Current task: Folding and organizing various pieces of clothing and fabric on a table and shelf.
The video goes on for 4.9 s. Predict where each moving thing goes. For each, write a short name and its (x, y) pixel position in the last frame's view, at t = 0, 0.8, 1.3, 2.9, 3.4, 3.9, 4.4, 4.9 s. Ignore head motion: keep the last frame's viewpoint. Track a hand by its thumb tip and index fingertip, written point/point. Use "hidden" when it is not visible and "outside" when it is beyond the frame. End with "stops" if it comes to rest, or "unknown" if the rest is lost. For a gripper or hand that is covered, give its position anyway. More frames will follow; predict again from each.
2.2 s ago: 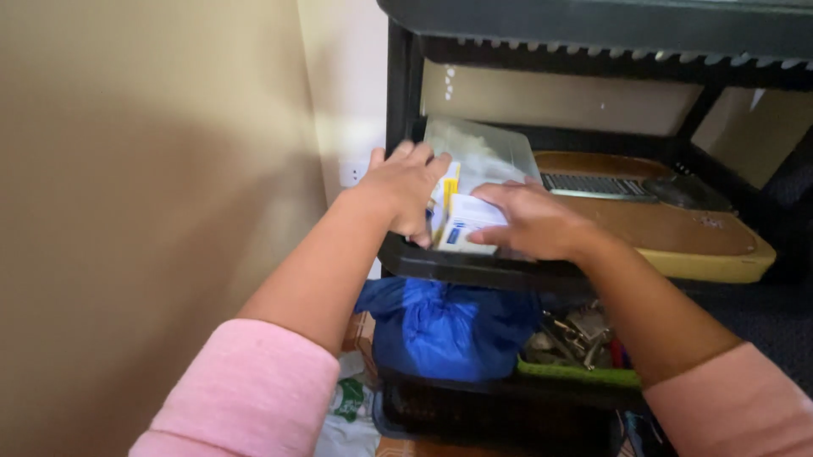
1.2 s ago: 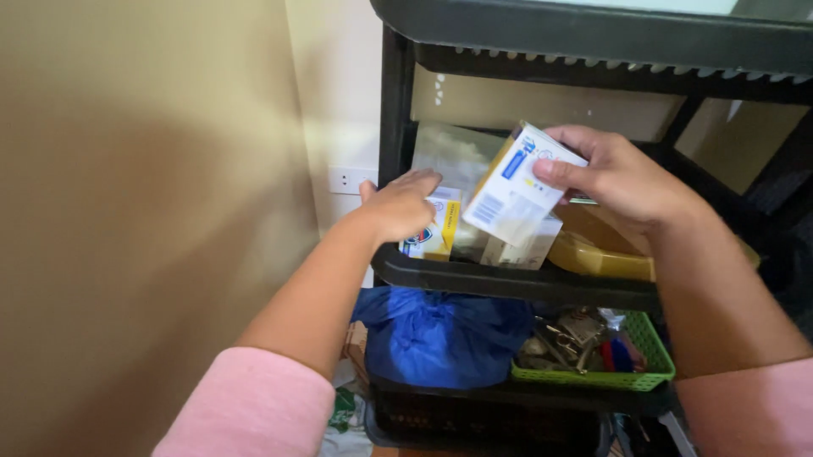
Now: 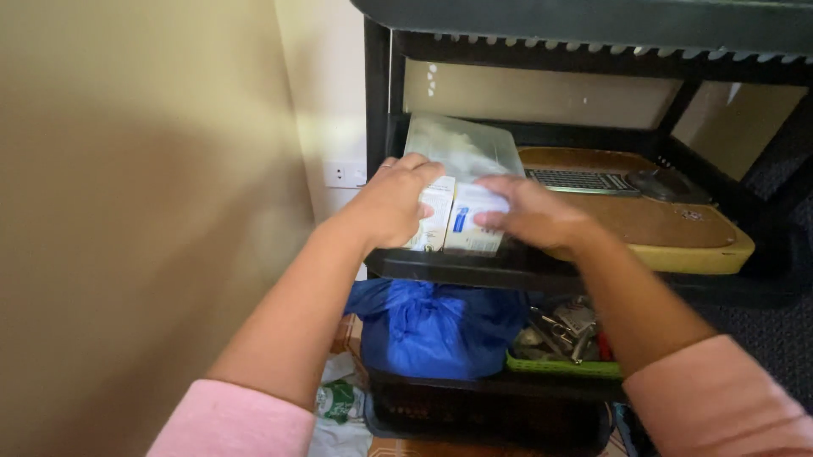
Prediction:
white soap box with blue label: (475, 217) (473, 213) (471, 214) (534, 64) hidden hidden hidden hidden
white and yellow soap box: (433, 213) (431, 187) (433, 194) (455, 72) hidden hidden hidden hidden
left hand: (425, 212)/(441, 174) (441, 198)/(442, 191) (485, 239)/(450, 177) outside unknown
right hand: (476, 219)/(472, 186) (475, 214)/(470, 175) (469, 212)/(477, 172) outside unknown

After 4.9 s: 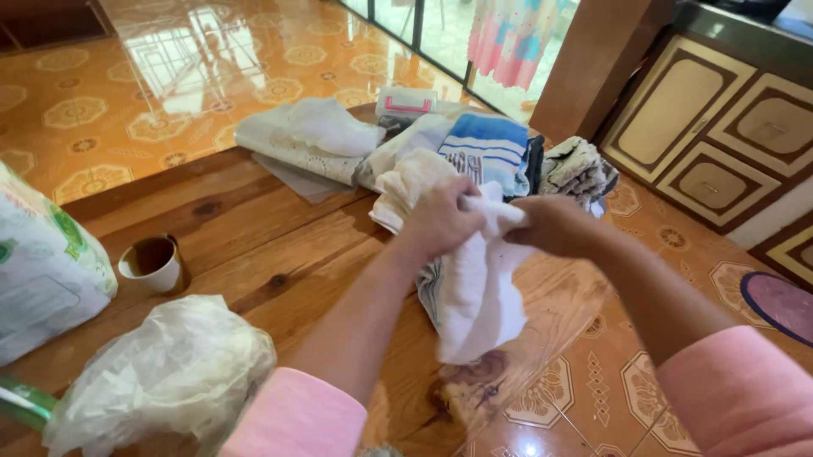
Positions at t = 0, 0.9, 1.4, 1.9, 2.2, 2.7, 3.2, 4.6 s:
white towel: (480, 282) (586, 200) (607, 141) (392, 271) (345, 231) (305, 267) (305, 255) (275, 265)
cream towel: (409, 188) (409, 188) (409, 188) (409, 188) (409, 188) (425, 210) (429, 203) (368, 227)
left hand: (484, 218)/(479, 200) (497, 234)/(527, 221) (392, 178)/(391, 174) (348, 235)/(384, 235) (281, 200)/(332, 210) (305, 272)/(287, 259) (349, 303)/(332, 276) (316, 242)/(326, 233)
right hand: (508, 244)/(505, 220) (586, 233)/(606, 216) (685, 106)/(703, 133) (418, 218)/(410, 207) (359, 235)/(347, 233) (406, 188)/(409, 172) (418, 187)/(425, 169) (408, 204)/(400, 192)

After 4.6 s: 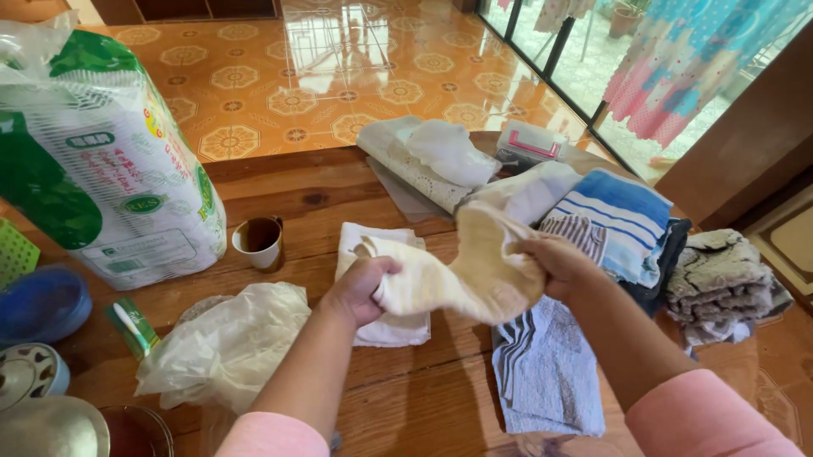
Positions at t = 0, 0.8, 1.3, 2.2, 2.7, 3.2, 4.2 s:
cream towel: (464, 269) (385, 257) (392, 265) stops
light blue towel with dark stripes: (549, 368) (549, 368) (549, 368) (553, 335) (491, 277) (455, 272) (403, 273)
left hand: (406, 265)/(417, 257) (368, 260)/(352, 254) (388, 305)/(365, 289) (529, 331)/(515, 321) (484, 248)/(491, 246) (446, 228)/(442, 238) (411, 253)/(420, 242)
right hand: (510, 253)/(503, 237) (419, 255)/(433, 253) (413, 276)/(430, 255) (546, 307)/(547, 300) (475, 248)/(482, 240) (469, 225)/(453, 232) (428, 255)/(416, 242)

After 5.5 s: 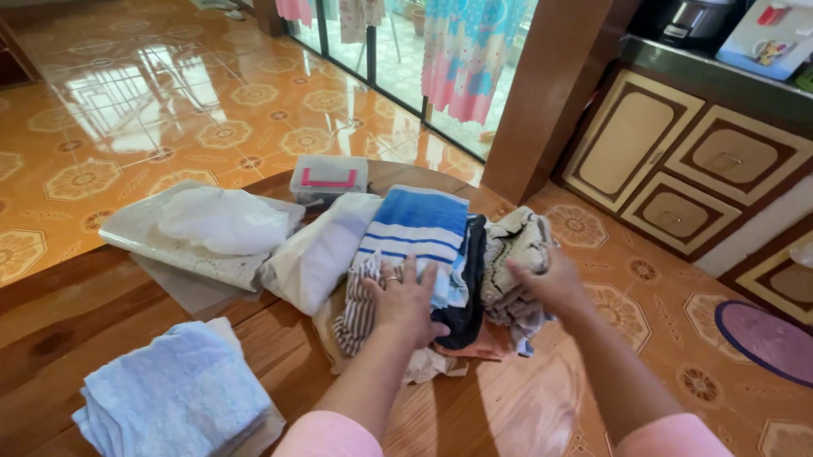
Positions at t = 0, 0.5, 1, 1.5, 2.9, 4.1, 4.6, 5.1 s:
blue and white striped towel bundle: (413, 239) (396, 214) (318, 231) (285, 254) (282, 264) stops
fuzzy beige cloth with dark lines: (518, 267) (534, 241) (498, 128) (378, 275) (269, 326) (393, 372) (411, 452) (411, 452)
black and teal cloth: (466, 298) (466, 298) (466, 298) (466, 298) (466, 298) (466, 298) (456, 282) (752, 156)
gray checkered Minnie apron: hidden hidden (427, 183) hidden (366, 334) stops
left hand: (448, 332)/(433, 264) (378, 253)/(357, 252) (283, 282)/(275, 270) (279, 315)/(254, 307) (232, 333)/(290, 328) (371, 370)/(382, 347) (359, 426)/outside (361, 274)/(380, 279)
right hand: (499, 271)/(532, 251) (538, 247)/(555, 223) (561, 159)/(555, 118) (394, 304)/(416, 285) (238, 449)/(252, 386) (390, 389)/(399, 345) (473, 300)/(498, 310) (716, 181)/(760, 146)

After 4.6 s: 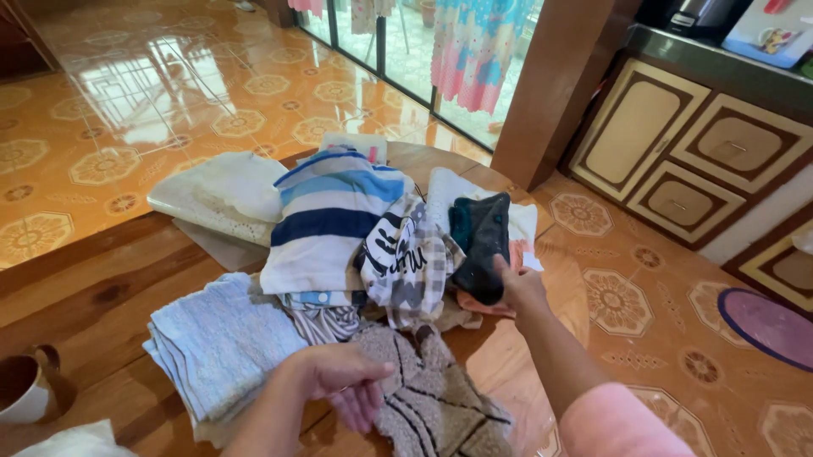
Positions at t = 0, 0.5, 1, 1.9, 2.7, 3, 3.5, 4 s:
black and teal cloth: (480, 244) (742, 112) (493, 269) (701, 136) (446, 344) (506, 342) (578, 339) (578, 330)
left hand: (394, 365)/(377, 409) (399, 229)/(412, 238) (490, 242)/(492, 246) (432, 238)/(454, 258) (418, 288)/(403, 265) (402, 268)/(400, 270) (526, 320)/(518, 317) (543, 314)/(548, 297)
right hand: (494, 262)/(516, 274) (716, 140)/(753, 106) (515, 342)/(485, 324) (621, 227)/(624, 187) (476, 356)/(468, 332) unknown

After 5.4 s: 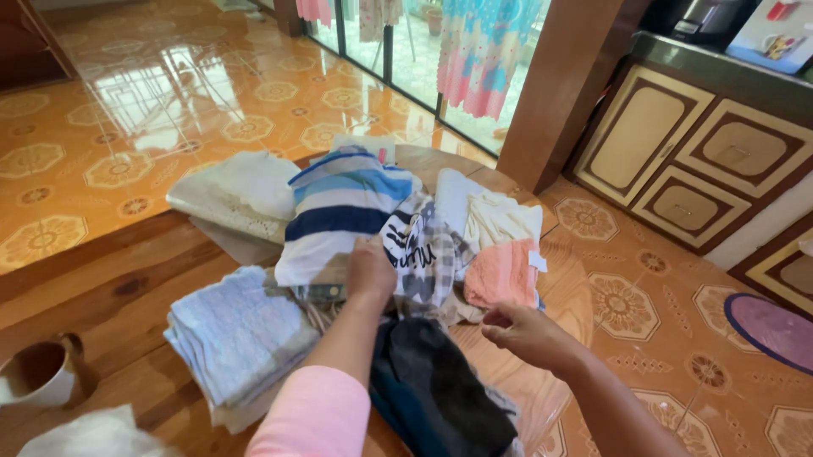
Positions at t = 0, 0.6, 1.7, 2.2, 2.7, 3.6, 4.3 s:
gray checkered Minnie apron: (419, 254) (398, 202) (398, 171) (418, 181) (462, 255) (452, 396) (467, 382)
orange cloth: (503, 275) (503, 275) (503, 275) (503, 275) (503, 275) (503, 275) (561, 246)
left hand: (381, 260)/(381, 241) (375, 136)/(352, 119) (310, 124)/(336, 150) (317, 172)/(408, 155) (424, 236)/(432, 240) (504, 418)/(470, 343) (511, 237)/(517, 222)
right hand: (483, 327)/(485, 331) (470, 103)/(464, 80) (406, 73)/(410, 57) (458, 154)/(454, 159) (487, 243)/(483, 259) (481, 335)/(485, 339) (548, 209)/(541, 210)

